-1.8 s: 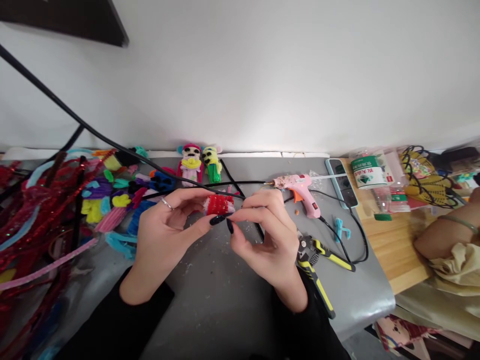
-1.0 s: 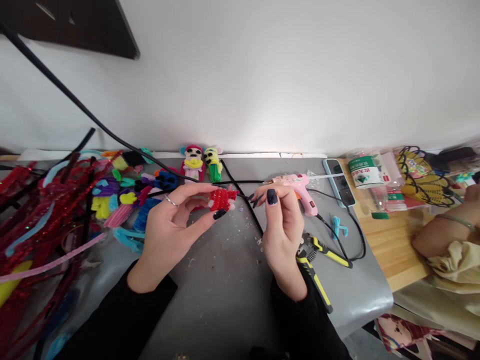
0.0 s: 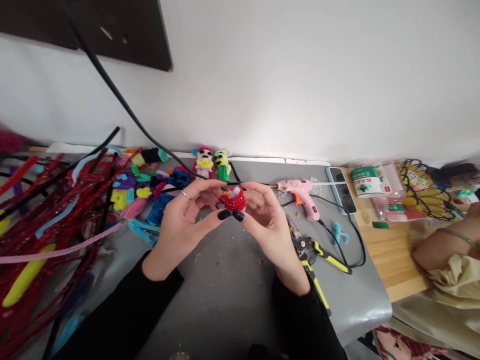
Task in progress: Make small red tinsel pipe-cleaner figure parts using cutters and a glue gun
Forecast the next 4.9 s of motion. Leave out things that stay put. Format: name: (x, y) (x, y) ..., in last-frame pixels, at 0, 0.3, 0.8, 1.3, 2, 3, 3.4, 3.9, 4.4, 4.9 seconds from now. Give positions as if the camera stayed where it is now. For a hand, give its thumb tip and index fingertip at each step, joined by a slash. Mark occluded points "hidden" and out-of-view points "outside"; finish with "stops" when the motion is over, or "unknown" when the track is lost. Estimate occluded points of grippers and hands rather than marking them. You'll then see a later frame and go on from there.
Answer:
small red tinsel figure: (233, 199) (234, 204) (229, 210) (224, 207) (224, 198) stops
pink glue gun: (299, 192) (299, 192) (299, 192) (301, 192) (301, 178) (288, 190) stops
left hand: (230, 205)/(225, 186) (235, 213)/(232, 185) (233, 214)/(234, 198) (231, 206)/(226, 187) (229, 204)/(226, 182) (227, 203)/(230, 181) (230, 202)/(228, 184) (229, 204)/(227, 187) (227, 204)/(230, 191) (226, 202)/(230, 191)
right hand: (236, 213)/(241, 187) (240, 214)/(239, 187) (241, 214)/(234, 180) (296, 191)/(309, 191) (294, 192)/(309, 186) (279, 199)/(290, 197) (282, 200)/(292, 200) (283, 200)/(292, 198) stops

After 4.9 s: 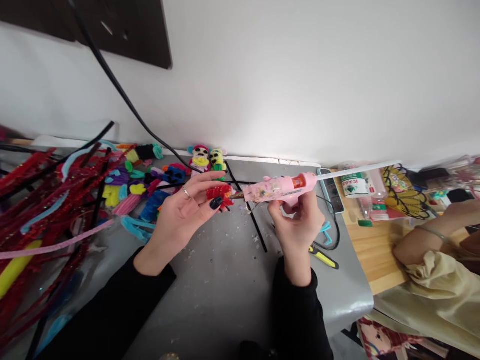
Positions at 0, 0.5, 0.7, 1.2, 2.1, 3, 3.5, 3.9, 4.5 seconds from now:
small red tinsel figure: (220, 195) (221, 195) (221, 195) (223, 196) (228, 201) (230, 207) (231, 210) (230, 206) (226, 197)
pink glue gun: (283, 189) (293, 182) (289, 181) (280, 180) (284, 186) stops
left hand: (222, 199)/(226, 188) (219, 200)/(223, 188) (218, 199)/(223, 187) (219, 201)/(225, 187) (225, 206)/(233, 194) (228, 213)/(234, 202) (228, 216)/(236, 206) (228, 213)/(235, 201) (223, 201)/(217, 182)
right hand: (279, 200)/(285, 199) (285, 195)/(296, 199) (283, 192)/(290, 193) (266, 194)/(266, 187) (238, 212)/(234, 198) (240, 217)/(239, 204) (235, 218)/(241, 209) (238, 216)/(238, 199) (263, 191)/(257, 188)

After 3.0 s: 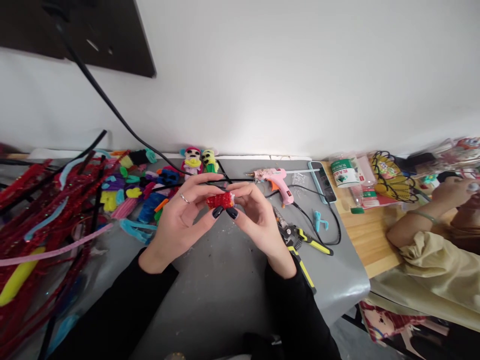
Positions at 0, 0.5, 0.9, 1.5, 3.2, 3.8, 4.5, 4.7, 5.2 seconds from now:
small red tinsel figure: (221, 201) (222, 203) (221, 200) (216, 191) (226, 210) stops
left hand: (220, 207)/(225, 196) (221, 210)/(227, 200) (220, 207)/(226, 196) (213, 196)/(209, 180) unknown
right hand: (231, 209)/(231, 199) (227, 212)/(233, 203) (229, 209)/(230, 194) (252, 184)/(248, 183) unknown

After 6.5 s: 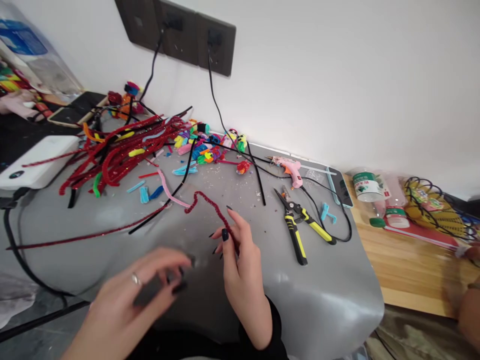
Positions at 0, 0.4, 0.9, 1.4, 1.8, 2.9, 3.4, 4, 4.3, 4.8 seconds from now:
red tinsel pipe cleaner: (214, 205) (229, 214) (224, 213) (216, 211) (241, 194) (283, 214) (253, 238) (248, 241) (242, 234) (231, 232)
black pipe cleaner: (180, 186) (198, 176) (194, 177) (180, 163) (206, 172) (177, 171) stops
left hand: (171, 255)/(182, 246) (208, 201)/(206, 198) (196, 202)/(192, 205) (178, 191)/(184, 193) (179, 195)/(185, 197) (197, 194)/(207, 189) (215, 219)/(214, 230) (198, 216)/(201, 221) (195, 213)/(196, 214) (186, 209)/(186, 209)
right hand: (228, 237)/(222, 215) (242, 239)/(234, 221) (237, 232)/(225, 221) (220, 233)/(214, 213) (251, 223)/(259, 198) (273, 230)/(278, 218) (265, 233)/(268, 226) (304, 238)/(284, 244) (310, 239)/(290, 244) (300, 237)/(288, 235)

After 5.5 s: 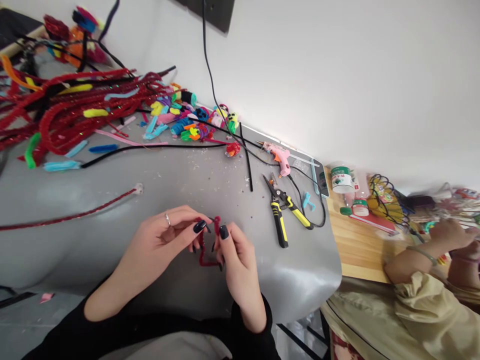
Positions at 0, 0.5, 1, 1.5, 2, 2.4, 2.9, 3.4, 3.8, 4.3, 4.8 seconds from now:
red tinsel pipe cleaner: (210, 264) (207, 264) (205, 258) (205, 254) (202, 266) (204, 259) (202, 253) (201, 255) (204, 254) (201, 262) (199, 228)
left hand: (204, 223)/(211, 228) (207, 228)/(215, 228) (204, 225)/(208, 228) (199, 221)/(205, 224) (204, 224)/(197, 237) (203, 221)/(203, 228) (200, 220)/(199, 229) (209, 217)/(200, 225) (211, 225)/(209, 219) (212, 228)/(210, 224) (189, 198)/(175, 200)
right hand: (225, 226)/(221, 252) (214, 227)/(214, 255) (209, 229)/(214, 256) (209, 234)/(220, 257) (212, 238)/(219, 264) (215, 234)/(222, 258) (211, 236)/(217, 260) (212, 234)/(216, 259) (212, 234)/(215, 259) (213, 235)/(214, 260) (208, 243)/(213, 238)

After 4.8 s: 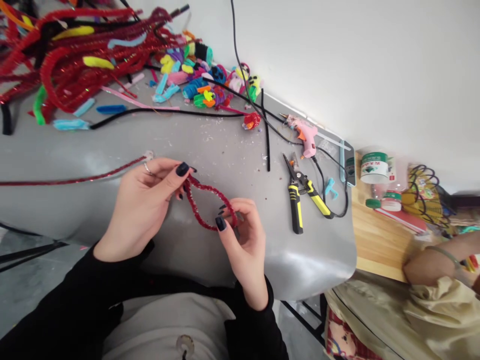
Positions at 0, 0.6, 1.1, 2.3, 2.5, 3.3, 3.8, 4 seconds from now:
red tinsel pipe cleaner: (210, 204) (206, 193) (205, 203) (178, 208) (178, 206) (178, 201) (203, 237) (202, 227)
left hand: (200, 169)/(185, 170) (182, 156)/(172, 159) (172, 156)/(169, 165) (159, 156)/(152, 158) (166, 154)/(156, 156) (165, 152)/(152, 157) (203, 193)/(193, 200) (203, 195)/(194, 203)
right hand: (219, 220)/(224, 216) (224, 216)/(229, 213) (237, 233)/(236, 234) (199, 242)/(184, 242) (200, 244)/(187, 243) (198, 239)/(195, 235) (209, 222)/(183, 237) (207, 233)/(195, 245)

